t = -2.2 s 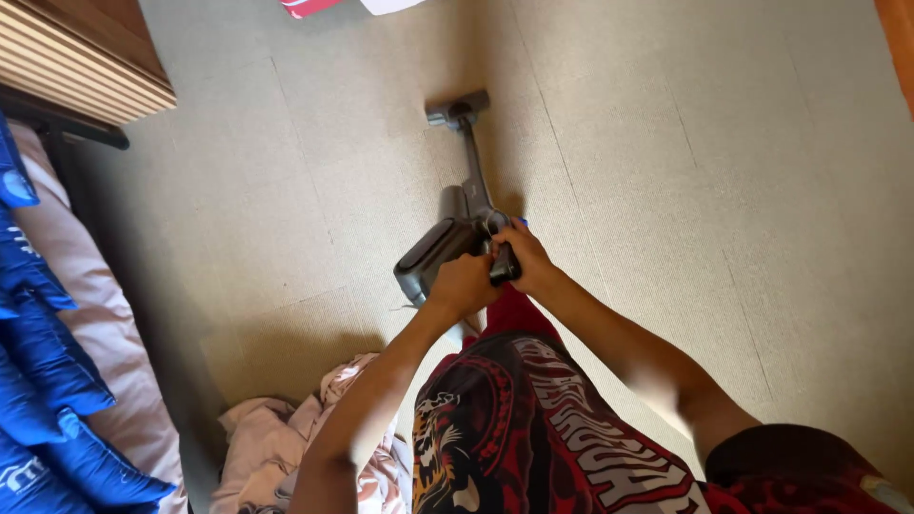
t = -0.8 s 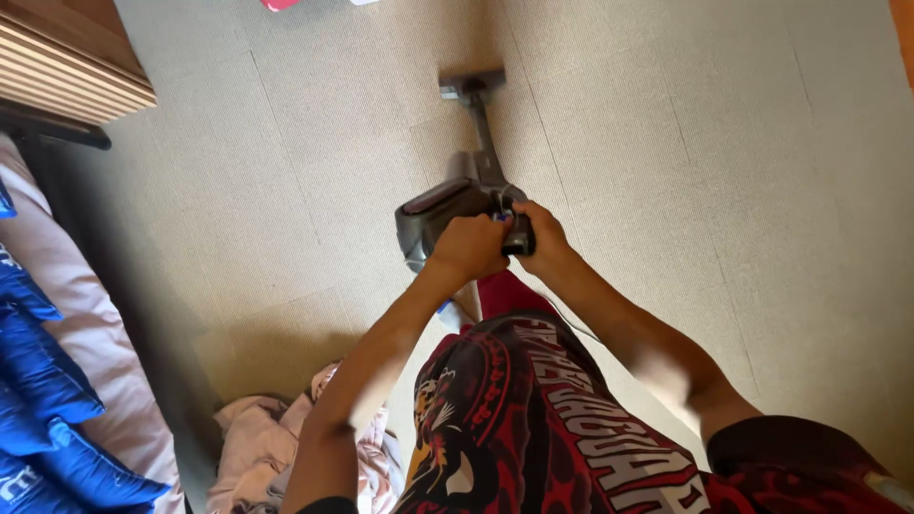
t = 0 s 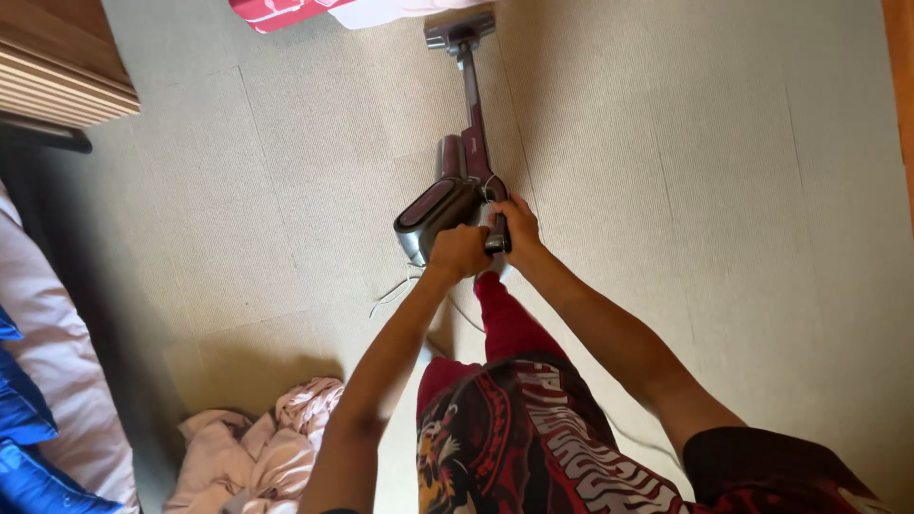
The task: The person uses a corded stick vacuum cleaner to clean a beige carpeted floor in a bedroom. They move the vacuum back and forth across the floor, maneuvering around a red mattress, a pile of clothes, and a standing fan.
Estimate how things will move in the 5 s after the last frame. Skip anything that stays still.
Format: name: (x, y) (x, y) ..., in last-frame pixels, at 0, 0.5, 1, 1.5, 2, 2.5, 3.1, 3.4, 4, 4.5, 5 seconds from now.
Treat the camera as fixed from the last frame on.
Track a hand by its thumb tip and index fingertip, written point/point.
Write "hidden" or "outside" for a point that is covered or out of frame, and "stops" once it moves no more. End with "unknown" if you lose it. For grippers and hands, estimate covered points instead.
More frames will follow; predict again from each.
dark gray corded stick vacuum cleaner: (464, 183) (494, 185) (570, 316) (568, 262) (512, 133) (387, 61) (404, 7) outside outside outside outside
left hand: (486, 258)/(481, 246) (530, 259)/(520, 251) (647, 366)/(619, 349) (647, 297)/(618, 299) (588, 151)/(567, 158) (468, 67)/(457, 77) outside/(473, 9) outside outside outside outside
right hand: (492, 203)/(507, 191) (526, 202)/(524, 190) (610, 297)/(613, 291) (600, 251)/(599, 241) (536, 121)/(528, 117) (417, 37)/(412, 40) outside outside outside outside outside

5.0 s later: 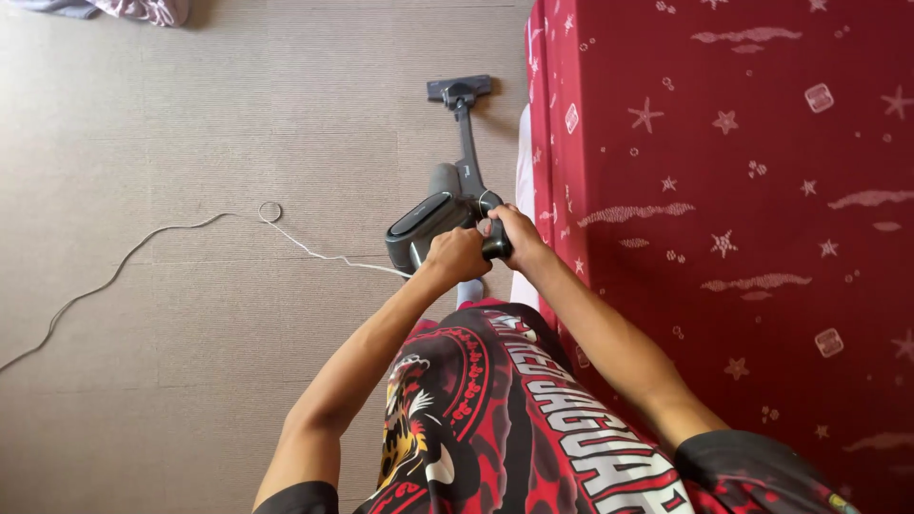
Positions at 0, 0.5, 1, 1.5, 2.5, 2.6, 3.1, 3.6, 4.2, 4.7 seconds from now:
dark gray corded stick vacuum cleaner: (457, 198) (443, 234) (420, 96) (402, 129) (336, 124) (329, 104) (302, 107) (257, 219) (239, 136) (224, 94)
left hand: (486, 265)/(473, 254) (480, 300)/(463, 294) (450, 158)/(443, 155) (430, 194)/(426, 191) (374, 172)/(368, 174) (369, 156)/(363, 157) (333, 166)/(328, 162) (288, 279)/(282, 268) (266, 193)/(264, 190) (255, 160)/(251, 152)
right hand: (491, 210)/(493, 209) (475, 242)/(482, 232) (449, 107)/(463, 104) (430, 144)/(444, 137) (362, 125)/(385, 114) (356, 108)/(374, 95) (323, 117)/(345, 107) (288, 212)/(318, 205) (256, 138)/(293, 124) (232, 107)/(262, 94)

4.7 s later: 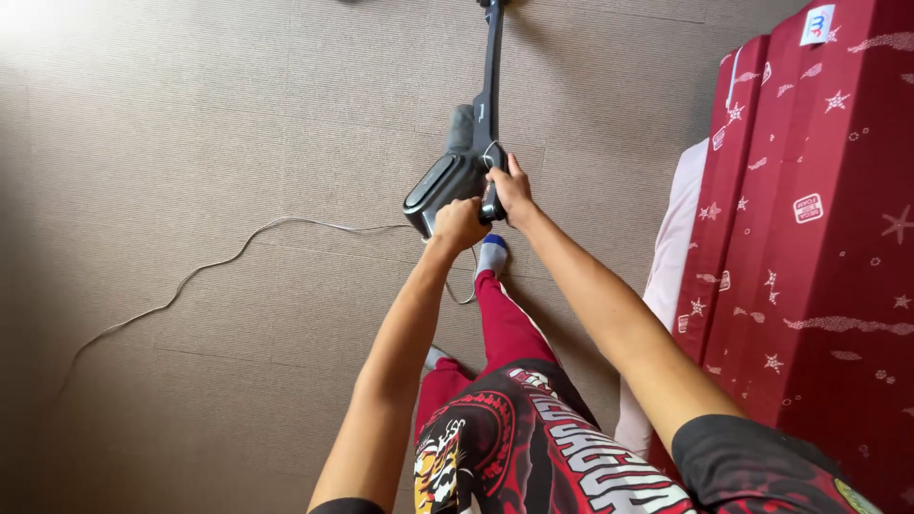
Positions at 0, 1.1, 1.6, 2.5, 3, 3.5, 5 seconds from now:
dark gray corded stick vacuum cleaner: (471, 153) (398, 277) (387, 142) (269, 358) (273, 259) (259, 136) (175, 175)
left hand: (490, 228)/(480, 213) (431, 357)/(419, 338) (416, 211)/(408, 203) (292, 432)/(287, 411) (303, 333)/(302, 321) (290, 205)/(288, 198) (218, 239)/(220, 233)
right hand: (486, 174)/(506, 154) (426, 282)/(455, 258) (407, 158)/(430, 135) (292, 367)/(335, 333) (296, 276)/(330, 246) (281, 150)/(310, 129) (204, 179)/(239, 157)

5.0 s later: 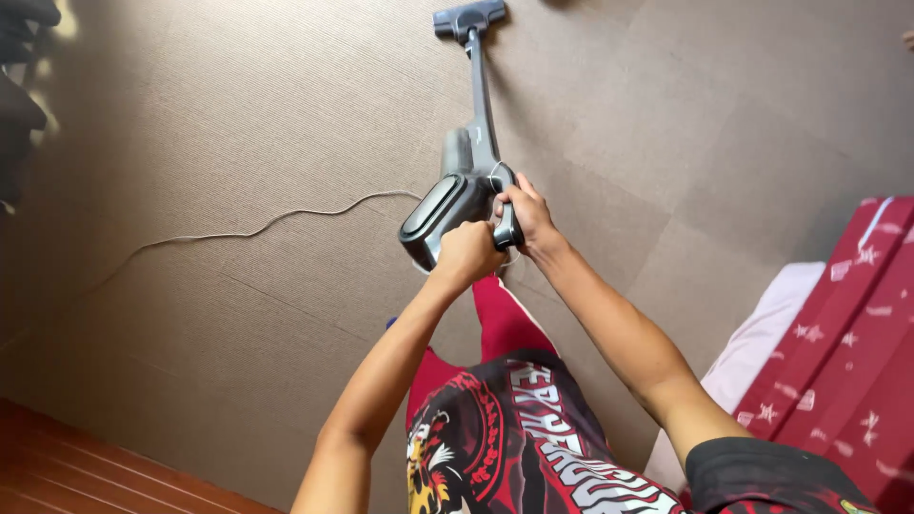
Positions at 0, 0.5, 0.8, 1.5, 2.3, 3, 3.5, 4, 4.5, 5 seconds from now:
dark gray corded stick vacuum cleaner: (468, 174) (489, 177) (500, 273) (539, 302) (465, 68) (568, 178) (491, 92) (413, 0) (459, 115) (423, 71)
left hand: (499, 255)/(489, 244) (518, 252)/(512, 243) (534, 349)/(524, 333) (592, 368)/(577, 354) (523, 115)/(517, 114) (654, 234)/(623, 203) (561, 143)/(543, 144) (478, 55)/(464, 54) (518, 188)/(500, 178) (477, 143)/(457, 141)
right hand: (500, 191)/(517, 173) (521, 197)/(533, 176) (524, 289)/(535, 261) (575, 303)/(576, 272) (499, 65)/(499, 45) (606, 172)/(606, 162) (527, 93)/(532, 70) (450, 5)/outside (506, 128)/(501, 130) (461, 81)/(467, 85)

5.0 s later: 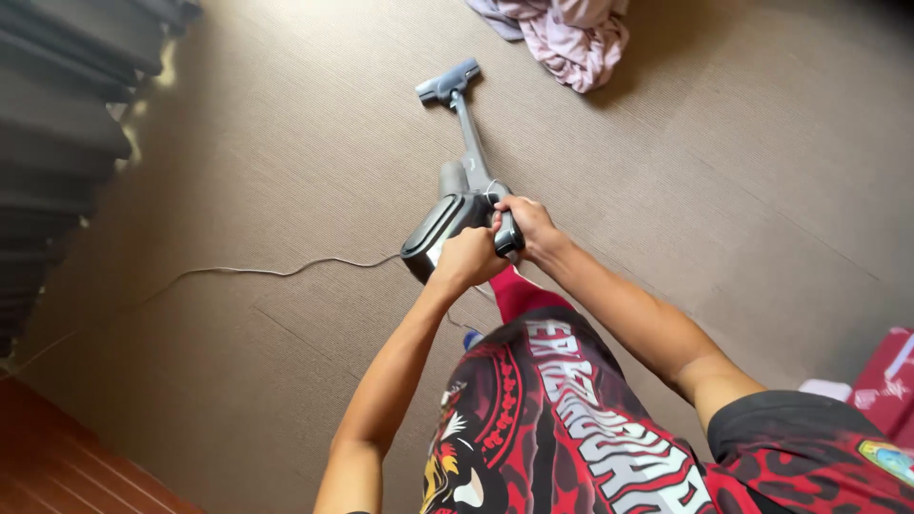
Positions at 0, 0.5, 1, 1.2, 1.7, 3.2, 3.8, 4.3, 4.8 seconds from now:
dark gray corded stick vacuum cleaner: (468, 194) (436, 96) (413, 220) (397, 256) (432, 143) (418, 166) (439, 62) (455, 185) (443, 234)
left hand: (507, 263)/(490, 254) (466, 161)/(455, 158) (423, 305)/(419, 287) (402, 346)/(402, 325) (425, 224)/(422, 215) (444, 235)/(439, 229) (469, 125)/(466, 121) (490, 247)/(485, 239) (493, 288)/(486, 283)
right hand: (500, 204)/(505, 207) (470, 108)/(474, 115) (456, 246)/(455, 251) (450, 287)/(449, 295) (458, 177)/(459, 186) (450, 178)/(456, 182) (468, 76)/(472, 77) (485, 189)/(490, 188) (474, 232)/(483, 230)

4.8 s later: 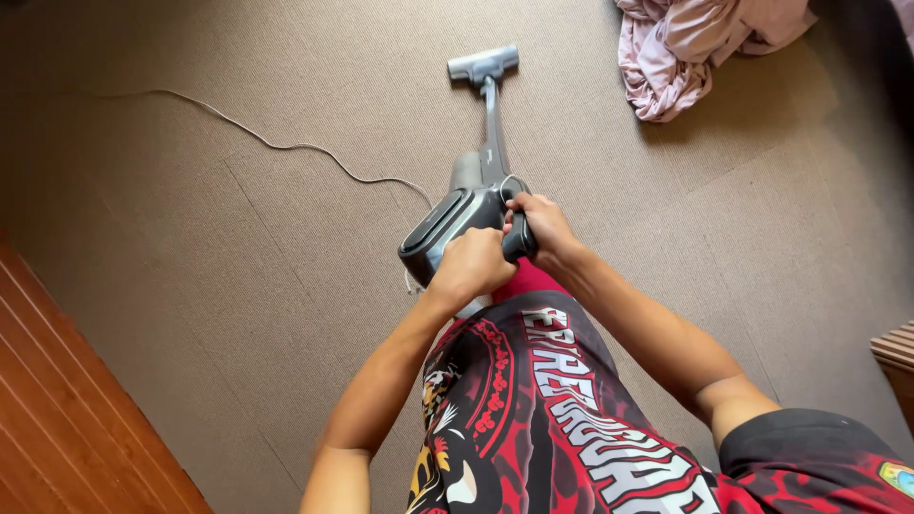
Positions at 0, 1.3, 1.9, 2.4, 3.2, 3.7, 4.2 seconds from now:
dark gray corded stick vacuum cleaner: (478, 190) (364, 60) outside outside outside outside outside
left hand: (504, 265)/(496, 257) (383, 143)/(382, 141) (361, 12)/(364, 18) outside outside outside outside
right hand: (508, 202)/(516, 205) (406, 93)/(411, 96) outside outside outside outside outside

